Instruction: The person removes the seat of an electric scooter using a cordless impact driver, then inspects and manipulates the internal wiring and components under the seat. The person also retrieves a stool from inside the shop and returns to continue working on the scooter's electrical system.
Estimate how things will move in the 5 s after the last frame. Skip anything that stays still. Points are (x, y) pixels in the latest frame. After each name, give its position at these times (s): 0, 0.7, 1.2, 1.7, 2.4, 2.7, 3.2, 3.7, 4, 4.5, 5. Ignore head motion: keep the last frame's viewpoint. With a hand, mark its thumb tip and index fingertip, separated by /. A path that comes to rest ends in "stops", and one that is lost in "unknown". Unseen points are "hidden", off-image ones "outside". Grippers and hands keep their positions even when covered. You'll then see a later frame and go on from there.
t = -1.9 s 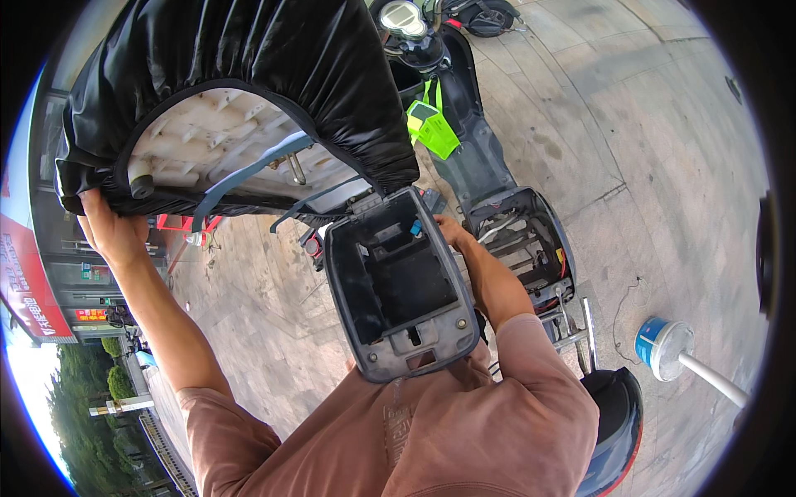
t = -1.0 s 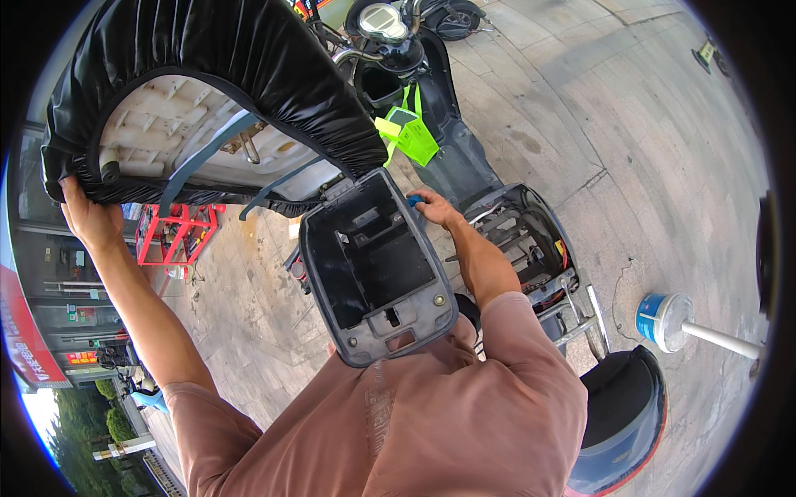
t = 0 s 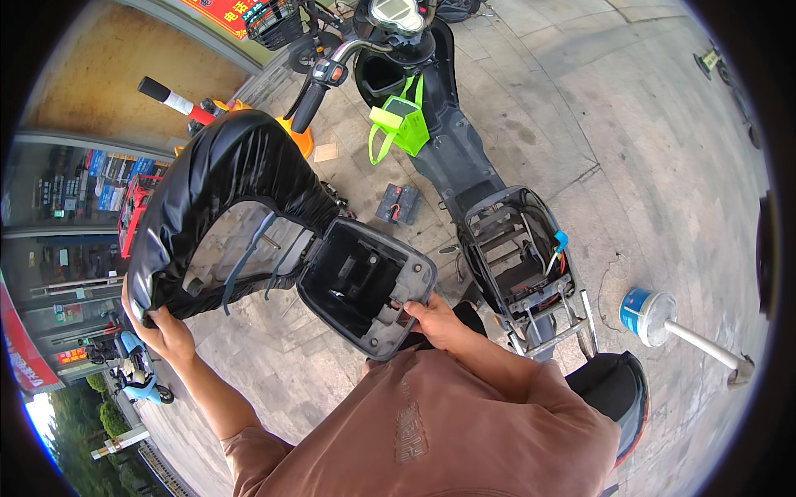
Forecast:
black scooter seat with storage bin: (274, 236) (323, 227) (332, 172) (340, 171) (334, 188) (341, 191) (336, 183) stops
left hand: (149, 302)/(131, 273) (310, 311)/(302, 282) (308, 228)/(298, 217) (325, 200)/(315, 203) (337, 231)/(327, 232) (335, 233)/(325, 235) (354, 263)/(351, 262) (465, 198)/(457, 196) (470, 197)/(457, 192) stops
right hand: (405, 303)/(399, 294) (370, 245)/(366, 241) (387, 198)/(382, 198) (394, 196)/(387, 197) (414, 229)/(405, 237) (400, 237)/(406, 247) (454, 284)/(462, 283) (476, 278)/(481, 279) stops

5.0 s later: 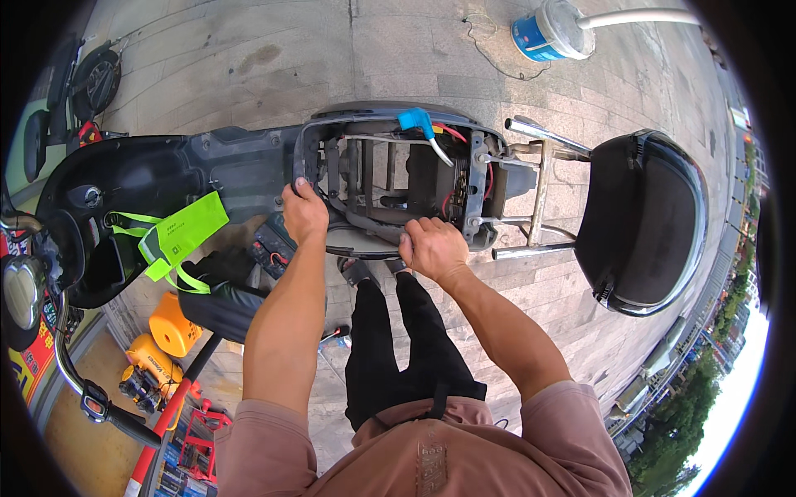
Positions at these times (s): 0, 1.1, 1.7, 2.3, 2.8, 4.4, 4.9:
left hand: (300, 179)/(288, 186) (466, 422)/(469, 416) (404, 454)/(405, 447) (403, 461)/(404, 456) outside outside (203, 484)/(204, 484)
right hand: (404, 236)/(415, 236) (346, 249)/(343, 233) (336, 416)/(333, 407) (330, 492)/(329, 490) (304, 470)/(302, 465) (210, 486)/(210, 484) (213, 469)/(212, 466)

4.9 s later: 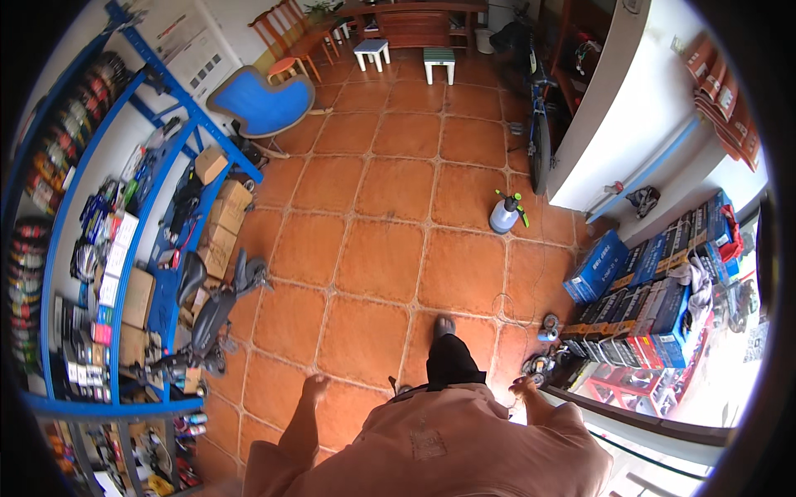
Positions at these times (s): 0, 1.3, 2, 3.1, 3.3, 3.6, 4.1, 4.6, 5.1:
round orange stool with wooden legs: (285, 67) (285, 67) (285, 67) (305, 60) (314, 47) (323, 45) (304, 91) (300, 202) (323, 348)
left hand: (331, 379)/(331, 385) (339, 65)/(349, 68) (305, 109)/(310, 109) (394, 67)/(396, 64) (423, 71)/(425, 69) (419, 98)/(419, 97) (457, 140)/(458, 135) (496, 238)/(497, 234) (534, 338)/(532, 332)
right hand: (507, 390)/(510, 384) (322, 49)/(315, 49) (336, 72)/(342, 74) (318, 73)/(320, 75) (325, 61)/(326, 64) (321, 62)/(321, 64) (316, 101)/(316, 103) (328, 187)/(323, 188) (329, 314)/(324, 314)

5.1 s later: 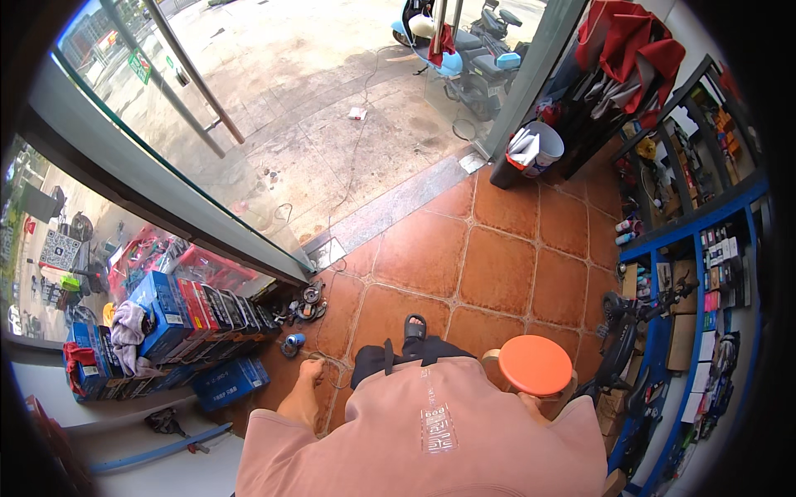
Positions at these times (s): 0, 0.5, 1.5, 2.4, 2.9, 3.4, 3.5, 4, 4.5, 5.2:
round orange stool with wooden legs: (535, 365) (487, 210) (337, 68) (193, 85) (155, 103) (121, 137) (111, 149) (87, 201) (91, 220) (94, 216)
left hand: (323, 358)/(325, 364) (316, 205)/(318, 210) (232, 143)/(233, 149) (180, 167)/(183, 168) (128, 175)/(130, 176) (126, 174)/(129, 173) (126, 172)/(130, 170) (114, 175)/(117, 175) (117, 151)/(120, 150) (86, 182)/(88, 183)
right hand: (525, 395)/(529, 393) (491, 247)/(500, 247) (351, 77)/(358, 75) (211, 79)/(211, 79) (169, 96)/(170, 94) (126, 138)/(126, 140) (114, 152)/(114, 155) (94, 186)/(94, 189) (97, 204)/(97, 207) (97, 196)/(99, 197)

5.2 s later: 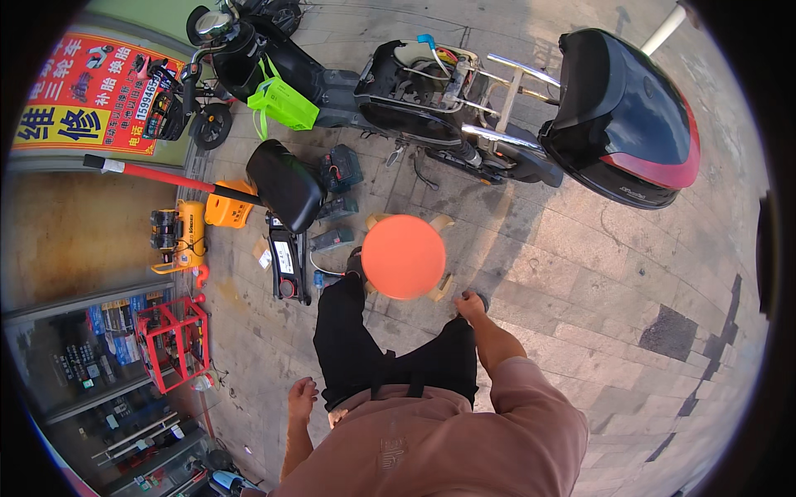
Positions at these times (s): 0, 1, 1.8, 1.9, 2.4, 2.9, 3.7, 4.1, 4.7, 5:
round orange stool with wooden legs: (403, 257) (406, 258) (394, 216) (396, 209) (387, 180) stops
left hand: (311, 381)/(311, 378) (362, 99)/(355, 94) (370, 95)/(363, 92) (374, 92)/(366, 89) (381, 85)/(373, 86) (382, 76)/(371, 82) (397, 45)/(400, 54) (396, 45)/(400, 55) (428, 62)/(436, 66) (432, 65)/(440, 72)
right hand: (453, 298)/(463, 291) (424, 241)/(441, 250) (387, 205)/(398, 217) (394, 196)/(407, 213) (435, 183)/(443, 179) (478, 95)/(484, 88) (490, 96)/(497, 90) (513, 47)/(524, 56) (500, 49)/(516, 64) (502, 49)/(516, 63)

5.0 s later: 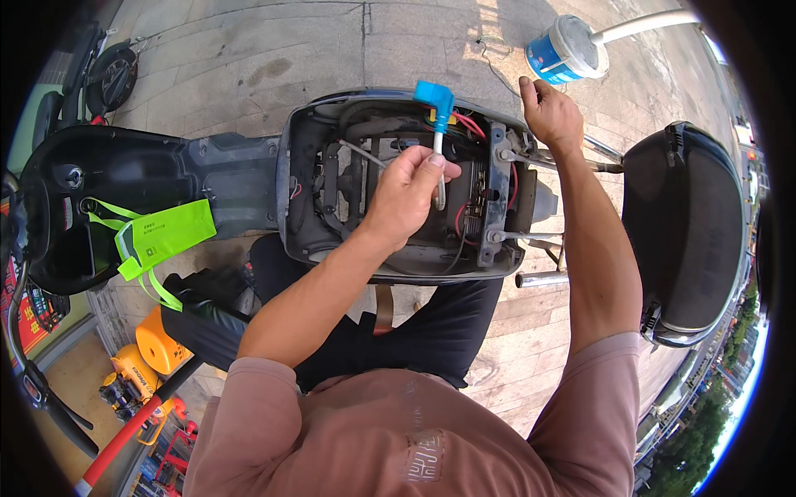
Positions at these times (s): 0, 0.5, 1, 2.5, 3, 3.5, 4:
blue plug with gray cable: (435, 99) (224, 159) (269, 202) stops
left hand: (435, 154)/(444, 159) (206, 161)/(217, 163) (210, 205)/(218, 211) (329, 394)/(319, 405) (323, 411)/(314, 415) (435, 295)/(413, 296) (452, 186)/(441, 172)
right hand: (523, 80)/(532, 95) (524, 79)/(532, 91) (526, 80)/(535, 89) (516, 68)/(521, 73) (513, 67)/(517, 72) (515, 73)/(523, 85) (533, 84)/(540, 104)

